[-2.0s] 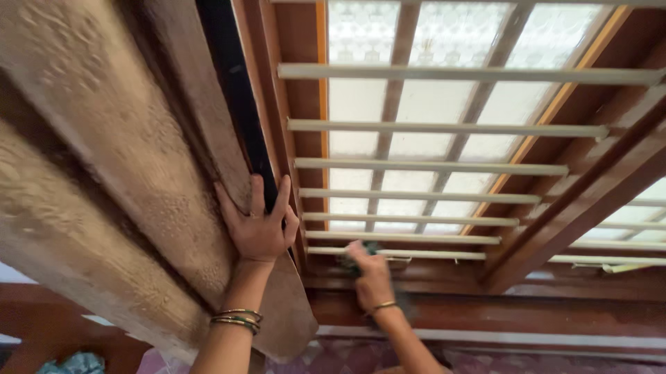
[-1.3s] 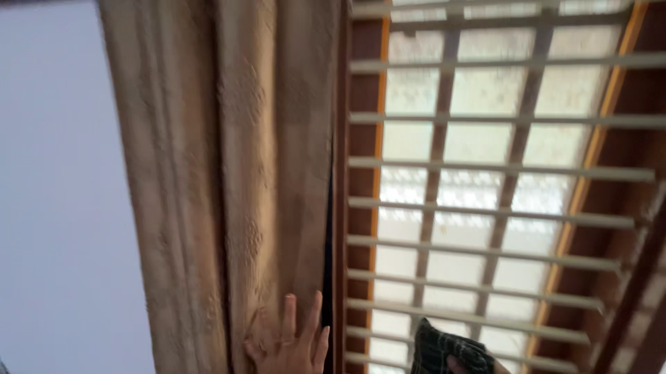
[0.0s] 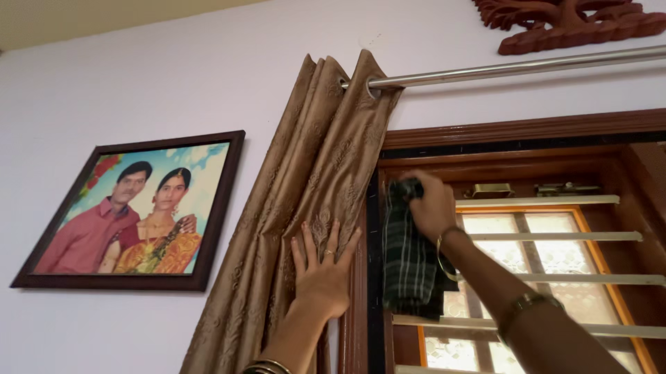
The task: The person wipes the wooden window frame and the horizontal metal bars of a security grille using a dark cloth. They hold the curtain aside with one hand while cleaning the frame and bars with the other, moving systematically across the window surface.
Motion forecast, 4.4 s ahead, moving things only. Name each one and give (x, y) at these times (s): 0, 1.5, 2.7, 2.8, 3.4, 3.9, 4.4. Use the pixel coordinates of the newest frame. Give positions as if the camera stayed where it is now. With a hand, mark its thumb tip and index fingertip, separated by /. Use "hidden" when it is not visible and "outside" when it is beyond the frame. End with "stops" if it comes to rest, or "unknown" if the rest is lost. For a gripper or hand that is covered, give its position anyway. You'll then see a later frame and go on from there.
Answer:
dark green checked cloth: (410, 249) (402, 209) (423, 349) outside outside outside hidden
brown embossed curtain: (291, 229) (292, 220) (270, 282) (274, 289) outside outside outside
left hand: (325, 293)/(356, 228) (331, 277)/(360, 212) (343, 278)/(365, 225) (351, 302)/(369, 248) outside outside outside
right hand: (417, 200)/(400, 183) (393, 179)/(393, 168) (402, 295)/(398, 279) (402, 336)/(400, 309) outside outside unknown

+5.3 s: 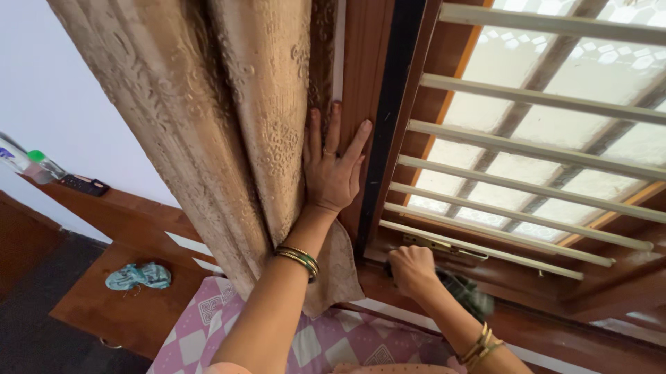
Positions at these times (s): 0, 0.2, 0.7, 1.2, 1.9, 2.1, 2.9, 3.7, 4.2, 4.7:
dark green checked cloth: (456, 291) (386, 299) (432, 293) (396, 204) hidden hidden hidden hidden hidden hidden
brown embossed curtain: (229, 145) (229, 139) (229, 141) (211, 65) hidden hidden hidden hidden hidden hidden
right hand: (394, 274)/(391, 259) (389, 277)/(377, 243) (396, 276)/(392, 260) (426, 217)/(397, 152) unknown

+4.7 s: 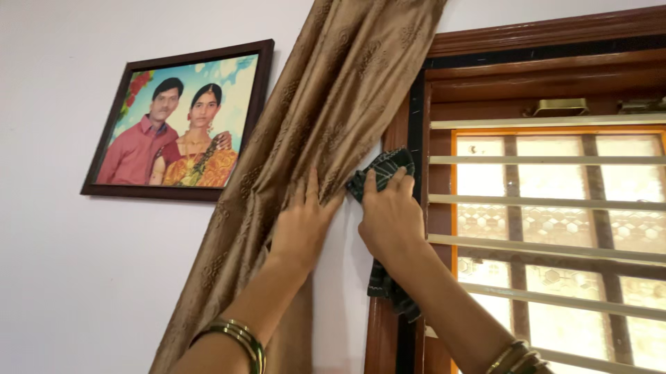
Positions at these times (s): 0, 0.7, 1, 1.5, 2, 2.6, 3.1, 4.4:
dark green checked cloth: (387, 203) (358, 365) outside outside outside outside hidden hidden
brown embossed curtain: (291, 177) (255, 334) outside outside outside outside outside outside
left hand: (310, 224)/(341, 184) outside/(316, 367) outside outside outside outside outside outside
right hand: (380, 215)/(379, 171) outside/(356, 341) outside outside outside outside unknown

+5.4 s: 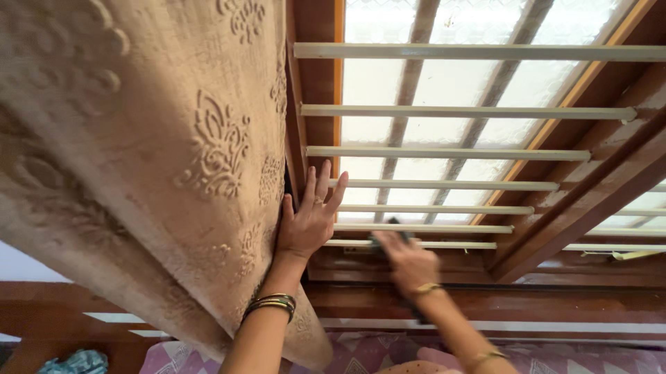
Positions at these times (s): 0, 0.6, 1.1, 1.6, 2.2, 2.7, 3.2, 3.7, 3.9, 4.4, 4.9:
dark green checked cloth: (393, 255) (401, 300) (446, 287) (466, 283) (402, 291) (416, 280) (529, 226) outside hidden hidden hidden
left hand: (330, 194)/(344, 169) (326, 195)/(345, 168) (323, 194)/(347, 169) (325, 193)/(346, 168) (326, 191)/(347, 164) (326, 191)/(346, 165) (328, 190)/(349, 161) (438, 100)/(480, 32) unknown
right hand: (404, 256)/(377, 229) (405, 278)/(406, 254) (444, 289)/(430, 251) (463, 289)/(470, 252) (411, 303)/(391, 272) (442, 288)/(438, 261) (528, 258)/(542, 228) outside unknown

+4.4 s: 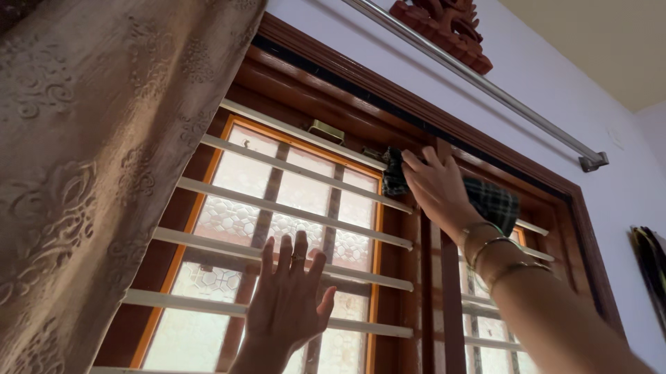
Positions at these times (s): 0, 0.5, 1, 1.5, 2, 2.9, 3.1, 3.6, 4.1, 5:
dark green checked cloth: (463, 197) (441, 193) (438, 193) (440, 185) (450, 164) (448, 165) (450, 168) (442, 205) (440, 207) (444, 267)
left hand: (331, 290)/(312, 250) (322, 281)/(311, 246) (315, 278)/(311, 240) (316, 274)/(311, 245) (310, 263)/(305, 235) (300, 261)/(302, 232) (305, 262)/(309, 235) (306, 269)/(306, 242) (304, 271)/(305, 242) (312, 275)/(311, 240)
right hand: (421, 185)/(409, 167) (419, 199)/(419, 197) (415, 195)/(413, 185) (430, 186)/(426, 176) (409, 162)/(414, 160) (414, 165)/(420, 160) (417, 165)/(419, 164) (408, 183)/(410, 185) (405, 184)/(406, 184) (413, 224)/(403, 212)

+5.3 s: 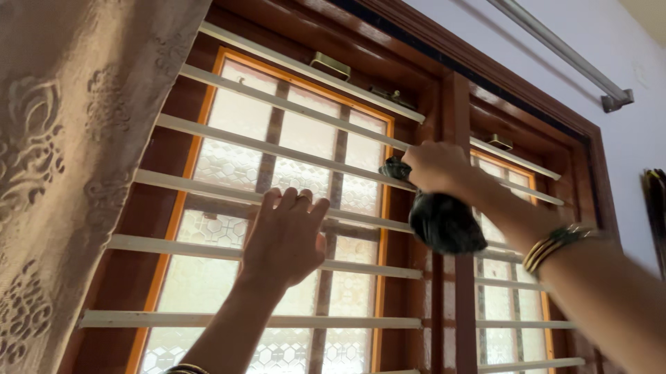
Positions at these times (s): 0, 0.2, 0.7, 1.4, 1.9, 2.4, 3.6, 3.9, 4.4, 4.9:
dark green checked cloth: (441, 216) (446, 205) (454, 267) (454, 277) (450, 276) (438, 332) outside outside outside outside
left hand: (319, 238)/(317, 203) (319, 238)/(316, 206) (312, 242)/(315, 208) (316, 249)/(316, 216) (318, 247)/(318, 213) (318, 248)/(319, 212) (319, 249)/(320, 211) (317, 253)/(322, 214) (317, 253)/(321, 209) (346, 362)/(349, 341)
right hand: (413, 173)/(416, 174) (417, 163)/(417, 166) (426, 217)/(421, 199) (412, 215)/(412, 216) (411, 232)/(408, 223) (413, 269)/(416, 265) (410, 318)/(414, 318) (422, 317)/(427, 311) (415, 321)/(420, 314) outside/(438, 362)

